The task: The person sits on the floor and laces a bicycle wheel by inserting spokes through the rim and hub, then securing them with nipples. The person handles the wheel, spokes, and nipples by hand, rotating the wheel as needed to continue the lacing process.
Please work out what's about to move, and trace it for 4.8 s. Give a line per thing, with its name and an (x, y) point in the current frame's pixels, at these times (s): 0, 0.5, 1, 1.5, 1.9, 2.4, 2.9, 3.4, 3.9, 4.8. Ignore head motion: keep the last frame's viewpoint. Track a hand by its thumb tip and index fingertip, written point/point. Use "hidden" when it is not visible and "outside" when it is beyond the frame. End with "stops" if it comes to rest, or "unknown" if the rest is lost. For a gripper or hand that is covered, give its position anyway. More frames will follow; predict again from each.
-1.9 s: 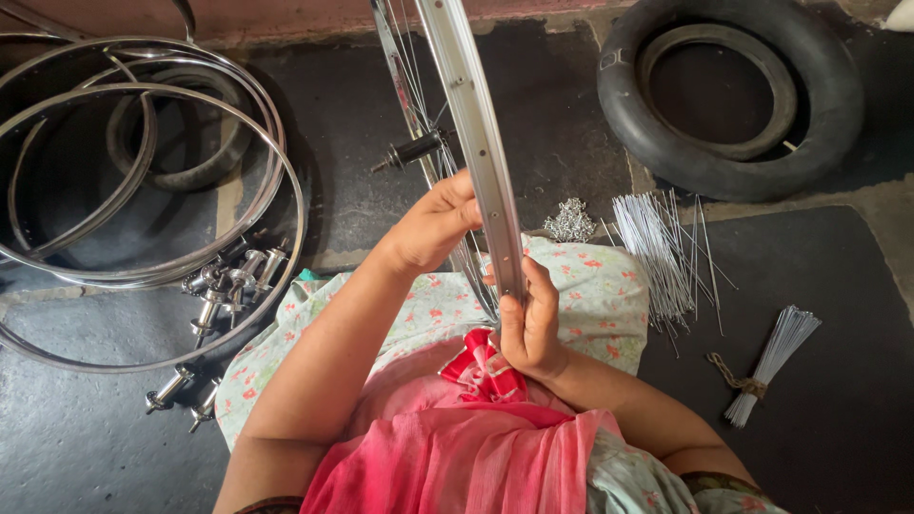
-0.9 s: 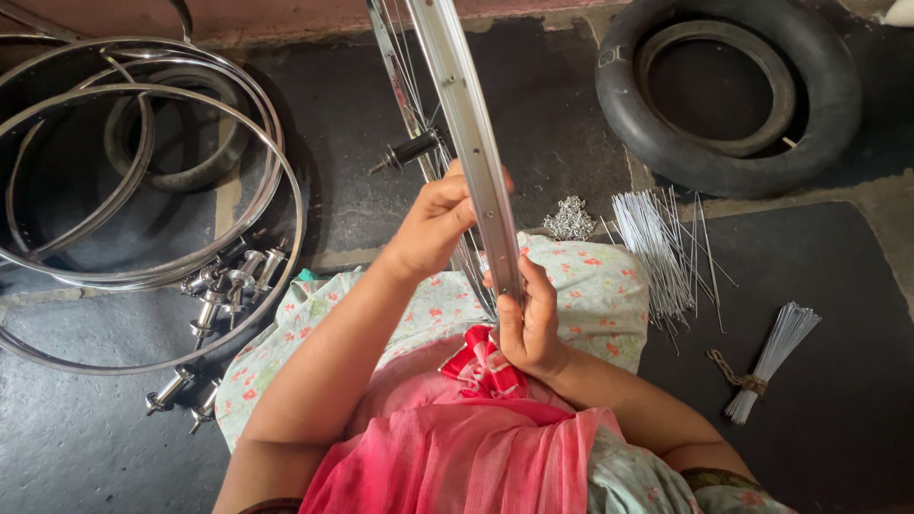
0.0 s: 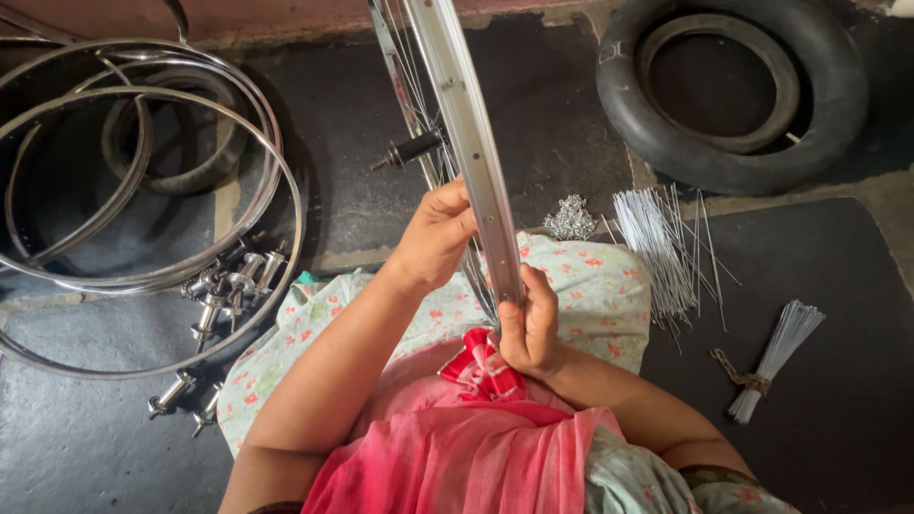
silver bicycle wheel with hub and spokes: (448, 143) (452, 140) (381, 139) (366, 133) (380, 135) (381, 130) (387, 128) (372, 138) (396, 138) (401, 144)
left hand: (483, 212)/(498, 212) (491, 202)/(509, 208) (336, 232)/(317, 171) (260, 236)/(241, 172) (272, 238)/(257, 188) (272, 236)/(252, 186) (278, 232)/(260, 182) (319, 237)/(306, 194) (352, 262)/(345, 209) (385, 204)/(334, 139)
right hand: (506, 307)/(526, 269) (508, 301)/(529, 264) (408, 315)/(386, 273) (414, 234)/(400, 215) (424, 38)/(411, 8) (432, 199)/(411, 182) (373, 194)/(371, 187) (377, 135)/(339, 101) (397, 106)/(414, 101) (391, 143)/(387, 138)

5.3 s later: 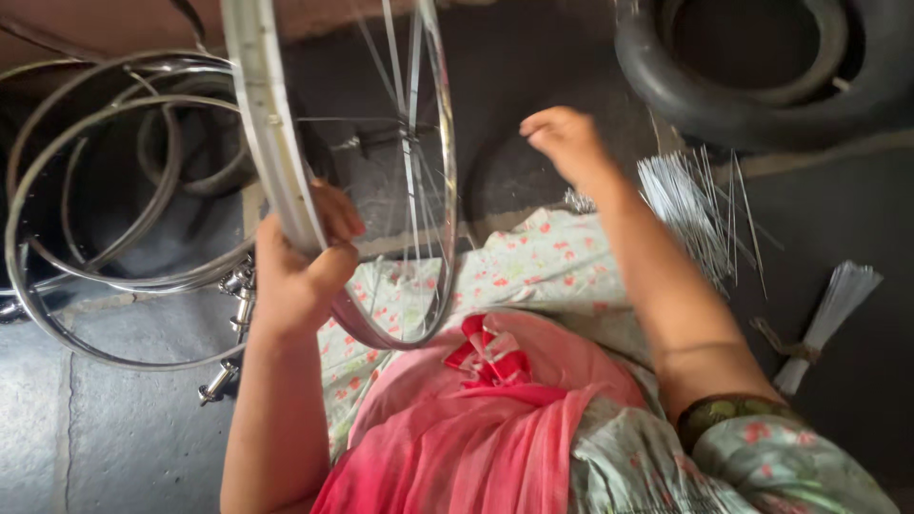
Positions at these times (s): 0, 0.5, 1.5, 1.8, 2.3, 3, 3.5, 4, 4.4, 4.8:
silver bicycle wheel with hub and spokes: (383, 137) (365, 96) (372, 84) (421, 98) (438, 127) (450, 116) (450, 116) (449, 122) (453, 121) (446, 124)
small silver spoke nipple: hidden hidden hidden hidden hidden hidden hidden hidden (642, 221) (546, 214)
left hand: (344, 247)/(343, 236) (306, 175)/(300, 148) (306, 166)/(310, 139) (473, 158)/(464, 146) (488, 234)/(516, 212) (517, 202)/(528, 204) (509, 209)/(514, 212) (510, 211)/(519, 210) (513, 200)/(526, 201) (498, 206)/(511, 204)
right hand: (535, 138)/(527, 127) (578, 193)/(571, 189) (550, 175)/(551, 174) (505, 282)/(503, 275) (511, 307)/(509, 296) (520, 302)/(517, 293) (523, 297)/(522, 289) (515, 308)/(514, 299) (655, 215)/(651, 204) (558, 231)/(563, 219)

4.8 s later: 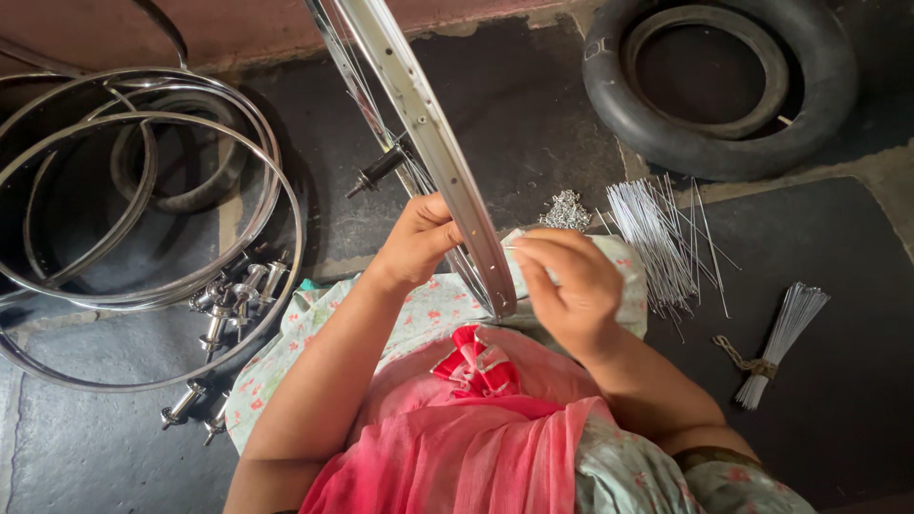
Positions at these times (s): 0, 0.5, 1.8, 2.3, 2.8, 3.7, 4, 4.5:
small silver spoke nipple: (511, 237) (485, 230) hidden hidden hidden hidden hidden hidden
left hand: (468, 228)/(481, 227) (470, 228)/(480, 227) (473, 221)/(493, 204) (472, 226)/(488, 213) (472, 228)/(487, 222) (475, 217)/(482, 215) (486, 214)/(491, 212) (490, 221)/(494, 212)
right hand: (524, 253)/(527, 242) (491, 237)/(489, 227) (513, 254)/(540, 221) (508, 258)/(537, 222) (508, 260)/(532, 225) (501, 227)/(493, 214) stops

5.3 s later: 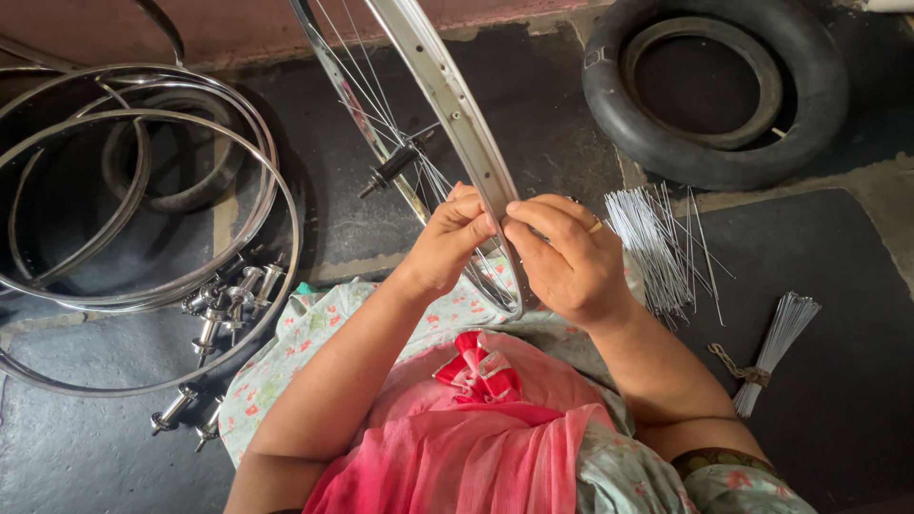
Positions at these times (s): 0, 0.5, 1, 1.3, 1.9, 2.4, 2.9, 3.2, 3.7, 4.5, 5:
silver bicycle wheel with hub and spokes: (424, 150) (426, 150) (428, 150) (428, 150) (431, 145) (359, 140) (379, 139) (376, 136) (374, 136) (366, 144) (375, 142)
left hand: (498, 224)/(512, 220) (502, 223)/(516, 219) (500, 227)/(514, 226) (503, 223)/(516, 229) (491, 211)/(505, 214) (315, 246)/(295, 191) (259, 240)/(249, 190) (268, 240)/(257, 194) (276, 238)/(265, 195) (310, 234)/(302, 184) (340, 264)/(338, 220)
right hand: (515, 228)/(509, 217) (554, 241)/(552, 217) (553, 279)/(555, 238) (554, 282)/(553, 243) (536, 281)/(525, 246) (413, 277)/(394, 254) (396, 242)/(378, 231) (419, 119)/(409, 120) (432, 102)/(439, 107) (368, 131)/(321, 87) (368, 112)/(379, 106)

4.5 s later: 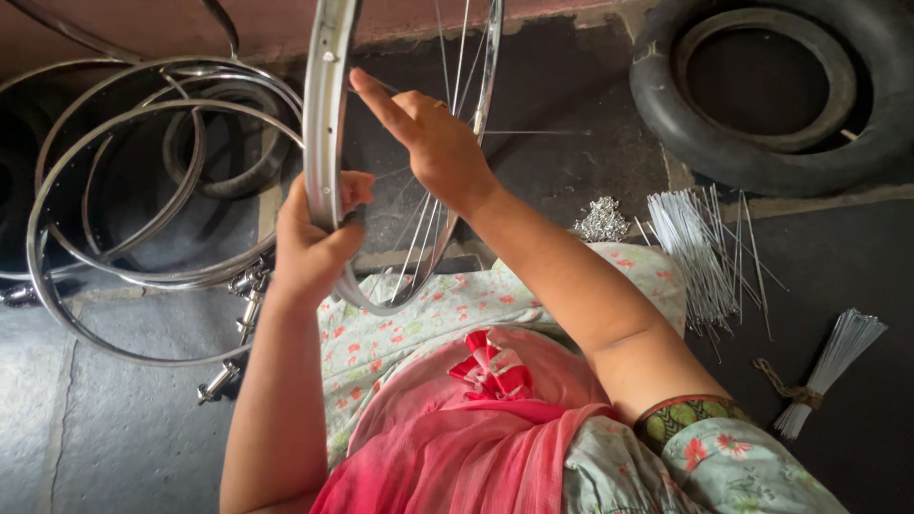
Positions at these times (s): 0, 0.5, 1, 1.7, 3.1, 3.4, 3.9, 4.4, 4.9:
silver bicycle wheel with hub and spokes: (408, 138) (417, 136) (431, 135) (417, 146) (396, 105) (415, 122) (473, 151) (474, 142) (468, 144)
left hand: (351, 226)/(345, 177) (377, 256)/(378, 213) (414, 276)/(405, 257) (401, 214)/(406, 188) (366, 213)/(349, 110) (464, 192)/(453, 129) (516, 236)/(536, 221) (522, 208)/(527, 207) (513, 218)/(517, 229)
right hand: (410, 125)/(368, 82) (411, 107)/(422, 100) (420, 118)/(415, 108) (478, 164)/(468, 143) (551, 200)/(549, 195) (491, 299)/(493, 292) (532, 318)/(534, 310) (515, 324)/(514, 316) (507, 326)/(506, 319)

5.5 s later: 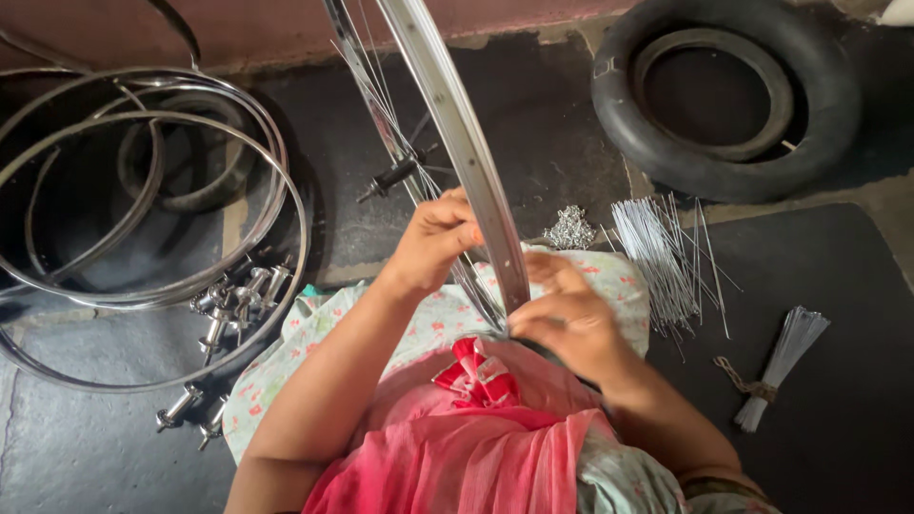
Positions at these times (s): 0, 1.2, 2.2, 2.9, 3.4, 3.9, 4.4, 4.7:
left hand: (482, 234)/(489, 236) (476, 217)/(484, 210) (467, 213)/(480, 200) (453, 210)/(465, 207) (466, 223)/(472, 224) (464, 218)/(463, 217) (475, 226)/(476, 218) (477, 229)/(480, 221)
right hand: (517, 331)/(517, 319) (486, 218)/(486, 207) (513, 266)/(530, 231) (490, 230)/(476, 211) (500, 236)/(489, 226) (495, 237)/(485, 232) (491, 233)/(487, 222) (509, 249)/(490, 227)

